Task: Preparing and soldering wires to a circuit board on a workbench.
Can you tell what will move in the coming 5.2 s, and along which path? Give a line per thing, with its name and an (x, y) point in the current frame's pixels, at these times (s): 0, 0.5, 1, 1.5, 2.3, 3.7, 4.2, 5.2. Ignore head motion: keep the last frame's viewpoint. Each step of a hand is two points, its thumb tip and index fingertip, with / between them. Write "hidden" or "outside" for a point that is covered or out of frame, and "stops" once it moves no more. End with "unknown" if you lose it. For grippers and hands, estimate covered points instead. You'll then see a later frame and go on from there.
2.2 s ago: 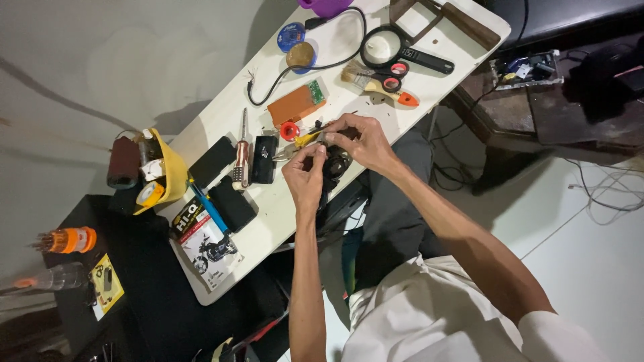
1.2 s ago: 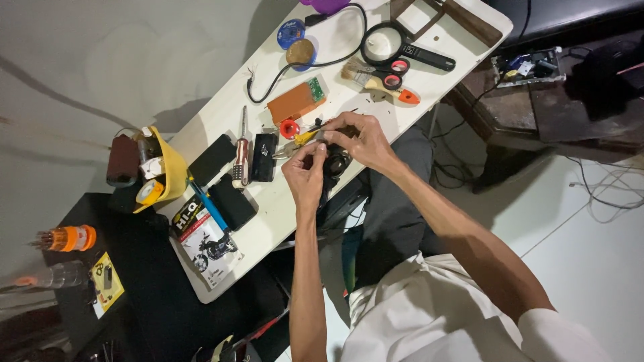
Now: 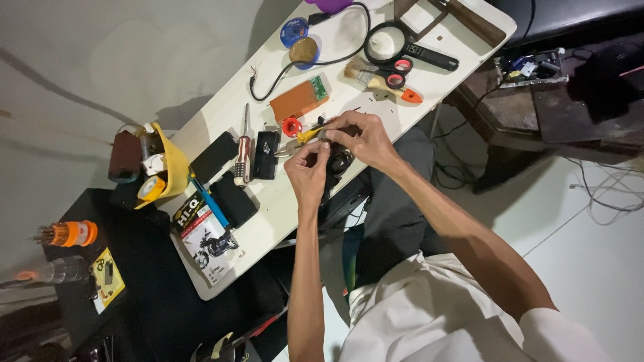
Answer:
gray metal cutter blade: (326, 134) (324, 135) (325, 134) (326, 136) (345, 125) (340, 118) (340, 119) (353, 122)
coiled black cable: (338, 159) (338, 160) (338, 159) (338, 161) (334, 159) (319, 172) (318, 174) (321, 164)
left hand: (326, 144)/(330, 144) (325, 146)/(330, 145) (325, 144)/(330, 145) (326, 145)/(330, 146) (325, 142)/(327, 141) (322, 144)/(329, 145) (320, 146)/(328, 147) (312, 144)/(312, 139)
right hand: (326, 131)/(325, 126) (324, 131)/(322, 127) (326, 131)/(323, 126) (327, 131)/(325, 126) (339, 127)/(336, 121) (325, 142)/(327, 143) (324, 140)/(329, 141) (315, 150)/(317, 141)

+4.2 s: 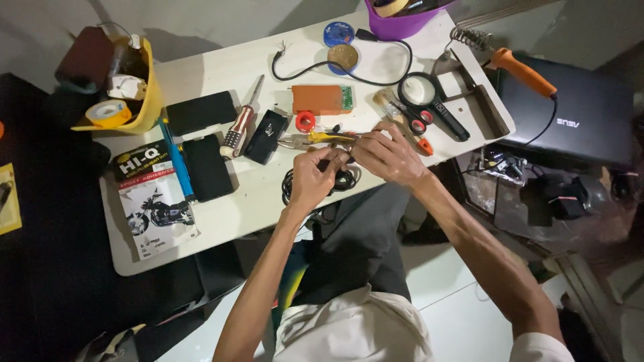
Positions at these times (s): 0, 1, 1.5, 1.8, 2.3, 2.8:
coiled black cable: (327, 178) (340, 171) stops
left hand: (342, 152)/(349, 157) (343, 148)/(346, 143) (345, 152)/(349, 147) (343, 152)/(348, 148) (341, 151)/(345, 151) (340, 152)/(344, 152)
right hand: (353, 149)/(355, 152) (338, 155)/(342, 146) (336, 159)/(342, 159) (342, 162)/(347, 159) (348, 166)/(347, 164) (349, 162)/(346, 157)

